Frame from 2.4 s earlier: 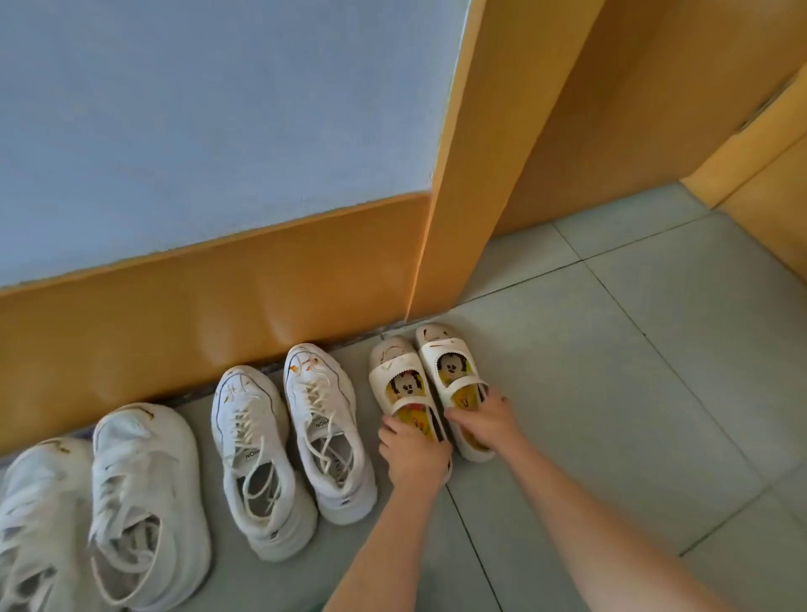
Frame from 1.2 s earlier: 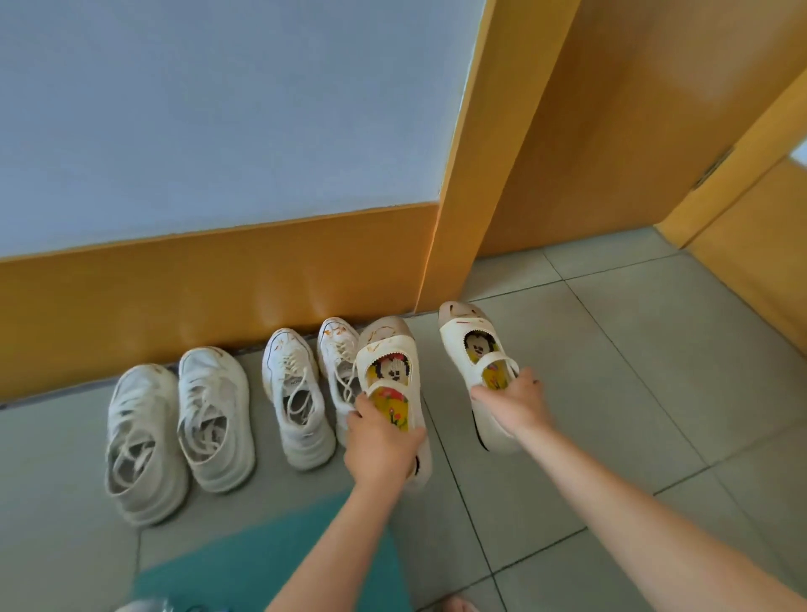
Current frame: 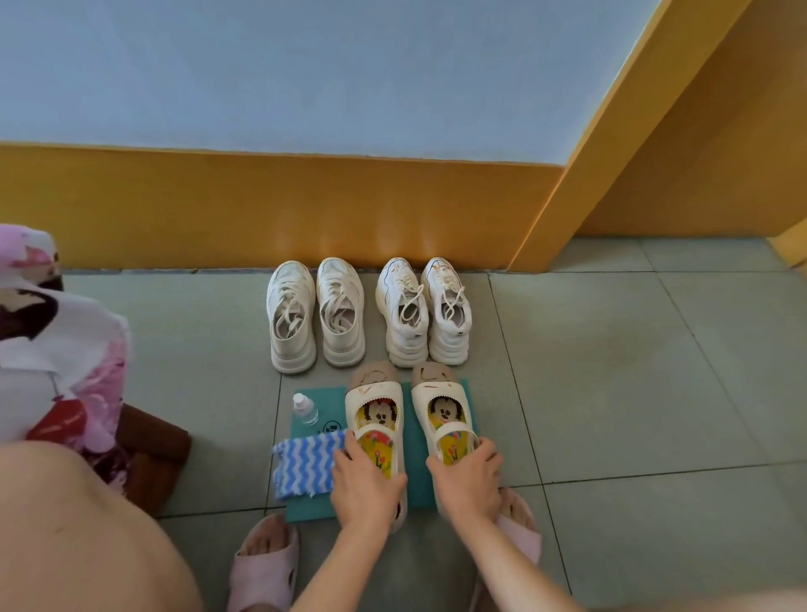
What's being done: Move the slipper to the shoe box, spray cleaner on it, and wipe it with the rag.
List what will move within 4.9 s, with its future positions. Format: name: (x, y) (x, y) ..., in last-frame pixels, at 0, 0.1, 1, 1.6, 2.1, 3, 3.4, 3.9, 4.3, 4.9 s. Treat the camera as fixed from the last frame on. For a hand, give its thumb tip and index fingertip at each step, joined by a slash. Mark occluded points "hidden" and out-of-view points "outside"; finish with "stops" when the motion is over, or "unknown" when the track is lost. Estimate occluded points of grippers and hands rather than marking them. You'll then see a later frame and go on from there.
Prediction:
small clear spray bottle: (305, 408) (305, 408) (305, 408) (298, 395) (402, 327) (466, 345) (453, 350) (445, 349) stops
blue and white zigzag rag: (308, 464) (308, 464) (308, 464) (310, 458) (282, 391) (314, 377) (316, 377) (316, 377) (312, 379) (310, 380)
left hand: (401, 468)/(345, 431) (404, 467)/(346, 430) (297, 459)/(275, 452) (303, 457)/(278, 448) (286, 388)/(283, 395) (309, 377)/(307, 378) (311, 378)/(308, 379) (312, 379)/(312, 383) (308, 381)/(306, 384) (305, 382)/(305, 387)
right hand: (430, 456)/(482, 441) (427, 454)/(479, 441) (317, 420)/(323, 373) (294, 398)/(294, 381) (406, 297)/(375, 314) (468, 312)/(444, 334) (433, 343)/(455, 365) (429, 344)/(448, 363) (418, 338)/(437, 360) (425, 344)/(437, 360)

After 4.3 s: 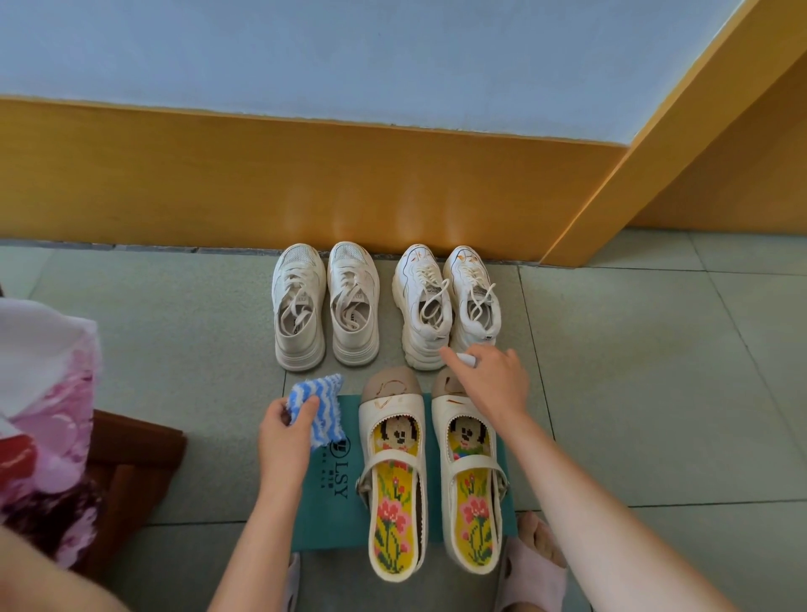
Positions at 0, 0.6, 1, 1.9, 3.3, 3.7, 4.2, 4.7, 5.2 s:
small clear spray bottle: (467, 360) (469, 364) (511, 370) (394, 359) (403, 361) (335, 396) (319, 411) stops
blue and white zigzag rag: (319, 409) (316, 412) (316, 413) (305, 415) (292, 418) (230, 399) (239, 392) (404, 342) (522, 330)
left hand: (314, 394)/(312, 396) (311, 396)/(310, 402) (312, 398)/(308, 400) (300, 398)/(296, 399) (285, 402)/(282, 404) (220, 387)/(214, 392) (228, 376)/(227, 378) (396, 314)/(400, 314) (481, 406)/(448, 379)
right hand: (444, 348)/(465, 376) (451, 354)/(465, 374) (493, 358)/(502, 387) (373, 350)/(389, 362) (376, 352)/(400, 375) (318, 404)/(312, 382) (313, 418)/(314, 375) (421, 313)/(391, 332) (521, 315)/(518, 311)

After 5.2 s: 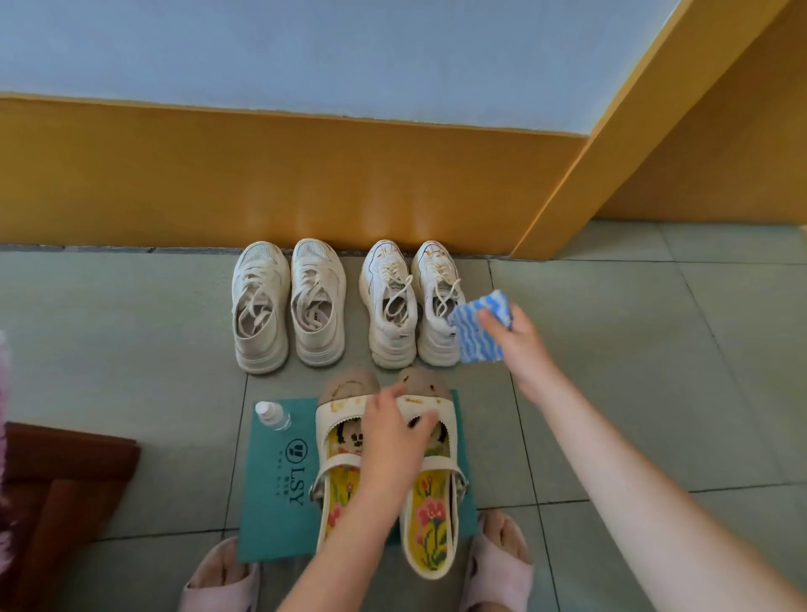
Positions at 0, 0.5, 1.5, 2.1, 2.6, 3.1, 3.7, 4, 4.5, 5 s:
blue and white zigzag rag: (480, 327) (419, 372) (459, 404) (488, 385) (442, 379) (444, 383) (479, 403) (430, 378) (443, 405) (476, 399)
left hand: (435, 406)/(405, 379) (474, 469)/(391, 418) (458, 471)/(395, 417) stops
right hand: (478, 312)/(477, 307) (415, 382)/(411, 349) (451, 419)/(443, 420) (500, 362)/(485, 372) (436, 371)/(445, 354) (439, 400)/(434, 369) (484, 388)/(477, 385) (434, 385)/(423, 356) (459, 437)/(437, 397) (476, 396)/(470, 368)

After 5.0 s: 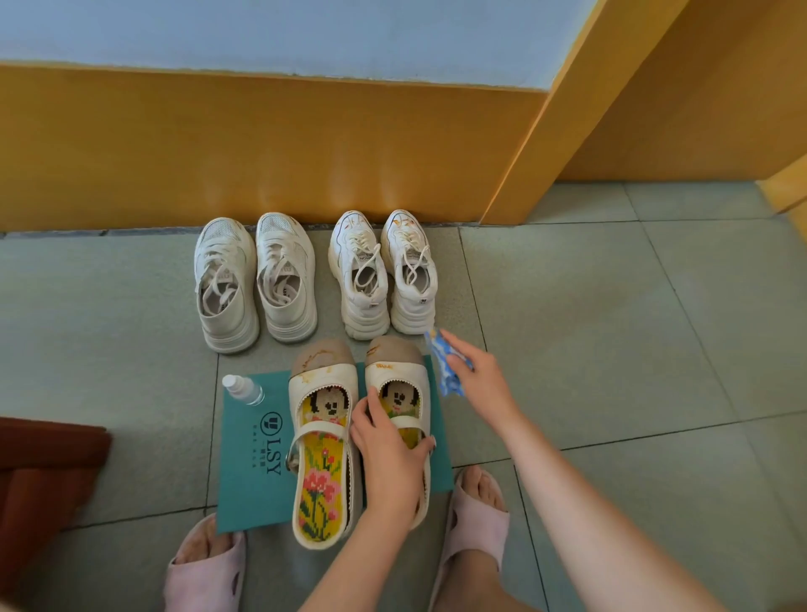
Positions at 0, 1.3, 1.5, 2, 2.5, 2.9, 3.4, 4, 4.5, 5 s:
blue and white zigzag rag: (446, 361) (417, 364) (438, 384) (420, 369) (429, 380) (439, 444) (441, 541) (433, 397) (317, 372) (311, 368)
left hand: (432, 432)/(369, 383) (429, 433)/(372, 383) (429, 433)/(371, 384) (430, 431)/(371, 382) (431, 425)/(372, 381) (419, 427)/(372, 383) (422, 428)/(370, 385) (407, 369)/(428, 373) (317, 355)/(313, 341) (310, 351)/(304, 339)
right hand: (446, 357)/(439, 331) (432, 393)/(407, 361) (456, 403)/(430, 371) (435, 396)/(411, 364) (435, 387)/(424, 363) (442, 449)/(432, 419) (447, 532)/(432, 499) (446, 390)/(448, 380) (378, 409)/(429, 378) (376, 426)/(428, 386)

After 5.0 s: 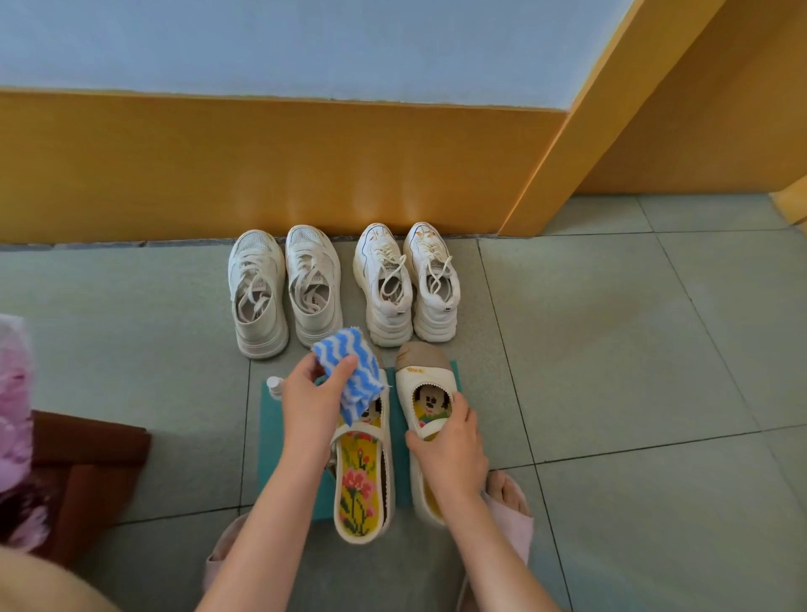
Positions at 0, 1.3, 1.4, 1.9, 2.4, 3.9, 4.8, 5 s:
cream slipper with floral insole: (430, 424) (453, 428) (454, 428) (452, 428) (453, 428) (459, 429) stops
blue and white zigzag rag: (351, 371) (423, 371) (424, 372) (429, 376) (431, 381) (425, 392) (427, 367) (436, 400)
left hand: (351, 355)/(344, 344) (417, 375)/(425, 358) (417, 375)/(422, 360) (427, 358)/(420, 383) (434, 388)/(434, 367) (430, 385)/(424, 377) (431, 368)/(425, 359) (439, 395)/(433, 386)
right hand: (408, 428)/(456, 390) (433, 426)/(469, 394) (433, 426)/(469, 395) (431, 427)/(468, 395) (431, 428)/(468, 396) (432, 429)/(468, 398) (443, 426)/(475, 397) (444, 425)/(473, 397)

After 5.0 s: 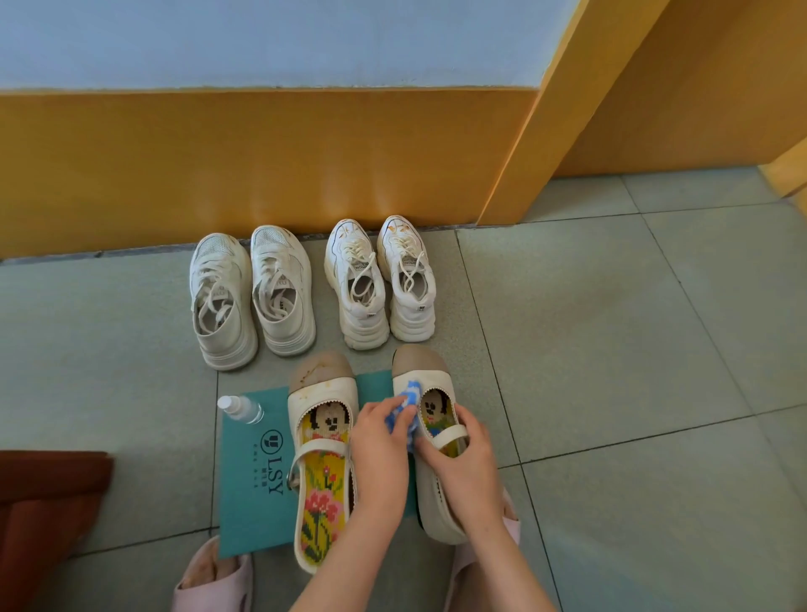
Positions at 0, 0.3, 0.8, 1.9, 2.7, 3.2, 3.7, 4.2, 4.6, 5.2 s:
cream slipper with floral insole: (439, 435) (439, 437) (438, 437) (437, 437) (434, 441) (430, 444) (426, 449) stops
blue and white zigzag rag: (407, 409) (423, 348) (421, 383) (395, 378) (409, 474) (418, 528) (416, 597) (338, 470) (329, 411) (359, 348)
left hand: (409, 403)/(404, 393) (419, 344)/(418, 333) (420, 380)/(425, 368) (394, 378)/(390, 368) (411, 466)/(408, 452) (425, 516)/(423, 503) (425, 584)/(430, 577) (335, 454)/(340, 444) (284, 394)/(328, 395) (365, 443)/(281, 425)
right hand: (416, 435)/(448, 403) (412, 439)/(453, 403) (411, 439)/(449, 403) (411, 441)/(448, 403) (423, 436)/(449, 401) (420, 437)/(448, 402) (411, 437)/(444, 404) (445, 392)/(453, 377) (320, 419)/(324, 379) (351, 341)/(351, 322)

